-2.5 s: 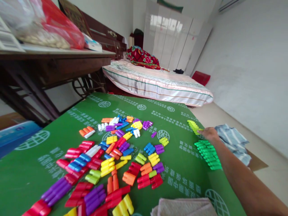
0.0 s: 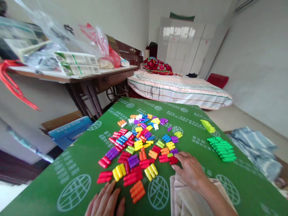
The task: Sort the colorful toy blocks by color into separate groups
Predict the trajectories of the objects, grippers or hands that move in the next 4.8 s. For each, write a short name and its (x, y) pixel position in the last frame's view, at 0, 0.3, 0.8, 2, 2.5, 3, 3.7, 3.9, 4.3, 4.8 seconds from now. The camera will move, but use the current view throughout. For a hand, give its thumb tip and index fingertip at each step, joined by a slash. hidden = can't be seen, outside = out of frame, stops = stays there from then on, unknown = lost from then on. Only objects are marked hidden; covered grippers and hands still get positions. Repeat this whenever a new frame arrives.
right hand: (176, 165)/(173, 160) (175, 170)/(172, 162) (176, 169)/(173, 162) (176, 170)/(174, 163) (175, 171)/(174, 164) (175, 172)/(174, 165) stops

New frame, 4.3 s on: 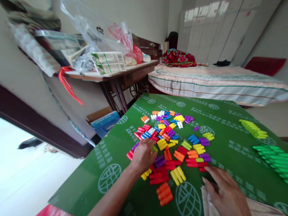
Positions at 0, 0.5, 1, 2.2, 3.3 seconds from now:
blue toy block: (146, 136) (146, 136) (146, 136) (146, 136) (143, 142)
left hand: (153, 153)/(156, 145) (159, 156)/(160, 149) (157, 153)/(156, 148) (144, 150)/(146, 147) (146, 158)/(148, 156)

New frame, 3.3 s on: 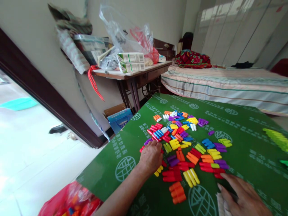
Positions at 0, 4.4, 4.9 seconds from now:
left hand: (158, 154)/(161, 152) (151, 139)/(161, 137) (155, 141)/(158, 139)

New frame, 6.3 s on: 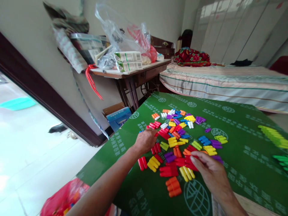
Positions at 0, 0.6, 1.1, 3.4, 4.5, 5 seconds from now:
red toy block: (190, 163) (192, 163) (193, 169) (193, 160) (197, 170) (196, 171)
left hand: (154, 137)/(155, 138) (157, 137)/(157, 137) (154, 135)/(155, 135) (160, 162)/(158, 154) (158, 166)/(157, 158) (158, 167)/(157, 159)
right hand: (191, 157)/(189, 155) (195, 157)/(193, 154) (193, 160)/(191, 159) (197, 151)/(195, 154) (198, 157)/(194, 157) (197, 157)/(194, 158)

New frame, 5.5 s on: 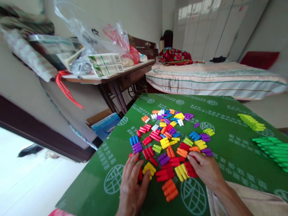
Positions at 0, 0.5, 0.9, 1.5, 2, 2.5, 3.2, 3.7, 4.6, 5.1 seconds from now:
red toy block: (191, 169) (190, 170) (191, 169) (189, 169) (189, 168) (186, 165) (204, 163) (206, 161) stops
red toy block: (134, 156) (141, 160) (142, 161) (148, 157) (142, 158) stops
left hand: (146, 171)/(143, 162) (146, 168)/(142, 159) (143, 166)/(140, 158) (149, 146)/(144, 141) (136, 127)/(134, 126) (137, 120)/(132, 120) stops
right hand: (189, 156)/(187, 158) (189, 156)/(187, 158) (189, 157)/(187, 159) (189, 156)/(186, 159) (189, 155)/(186, 158) (187, 154)/(185, 157) (199, 145)/(195, 147) (208, 130)/(205, 127) (209, 132)/(208, 130) (203, 132)/(201, 132)

